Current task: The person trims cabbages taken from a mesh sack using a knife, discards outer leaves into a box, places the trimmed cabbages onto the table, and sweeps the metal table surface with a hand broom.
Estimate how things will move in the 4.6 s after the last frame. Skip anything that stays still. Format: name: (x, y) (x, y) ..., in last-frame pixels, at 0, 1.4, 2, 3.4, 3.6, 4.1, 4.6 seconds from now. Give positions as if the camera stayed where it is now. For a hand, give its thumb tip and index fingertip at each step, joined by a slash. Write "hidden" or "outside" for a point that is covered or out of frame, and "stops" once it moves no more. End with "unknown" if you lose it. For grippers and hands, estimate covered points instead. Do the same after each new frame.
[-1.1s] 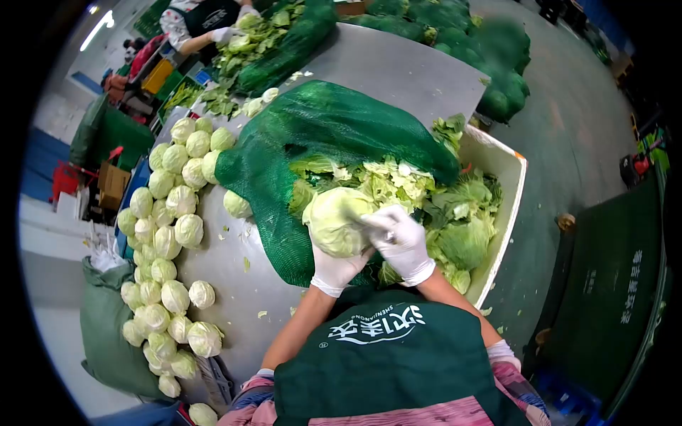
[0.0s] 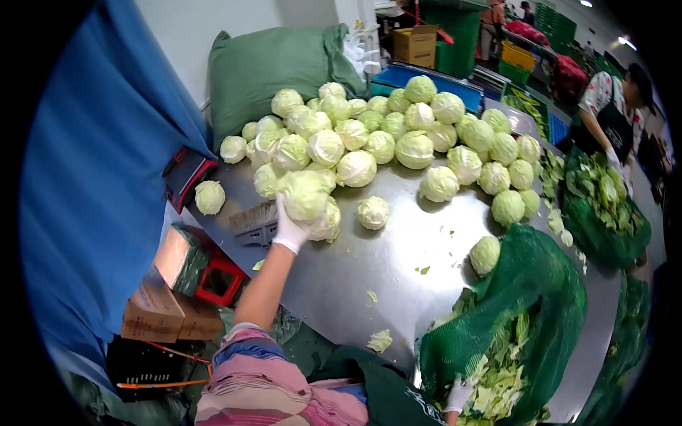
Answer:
pale trimmed cabbage: (304, 195) (209, 197) stops
small knife: hidden (459, 379) (308, 320) (298, 288) (273, 284) (219, 274) (170, 261)
gray-green woven bag: hidden (257, 318) (257, 318) (230, 337) (202, 340) (173, 329) (172, 389)
long dark metal rod: hidden hidden hidden (222, 319) (205, 301) (199, 316) (211, 335)
left hand: (275, 192)/(307, 187) (218, 350)/(223, 354) (238, 354)/(237, 354) (225, 337)/(224, 338) (205, 334)/(210, 337) (188, 338)/(193, 338) (152, 403)/(153, 403)
right hand: (456, 377)/(457, 376) (454, 372)/(467, 367) (312, 335)/(309, 320) (292, 289)/(303, 283) (279, 289)/(281, 283) (180, 301)/(184, 299) (175, 271)/(176, 282)

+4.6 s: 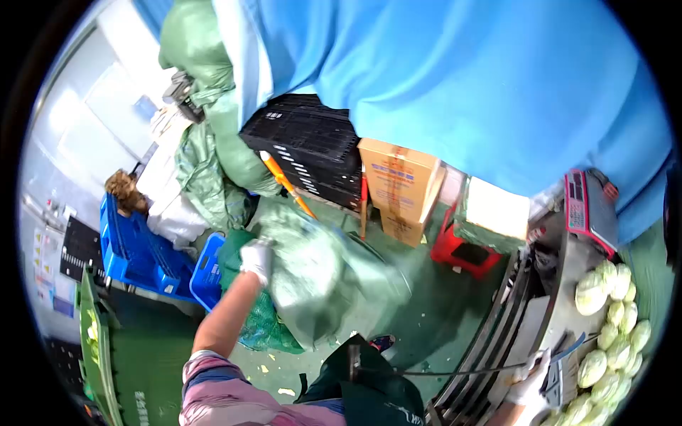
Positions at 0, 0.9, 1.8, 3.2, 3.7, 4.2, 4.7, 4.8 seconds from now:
small knife: (565, 350) (609, 366) (509, 419) outside outside hidden hidden hidden
gray-green woven bag: (318, 272) hidden (358, 337) hidden hidden hidden hidden hidden
long dark metal rod: (453, 373) (542, 358) (541, 353) hidden hidden hidden hidden hidden
left hand: (270, 244)/(271, 241) (492, 377)/(495, 376) (532, 385)/(529, 388) outside unknown
right hand: (549, 349)/(537, 356) (596, 362)/(588, 357) outside outside outside unknown

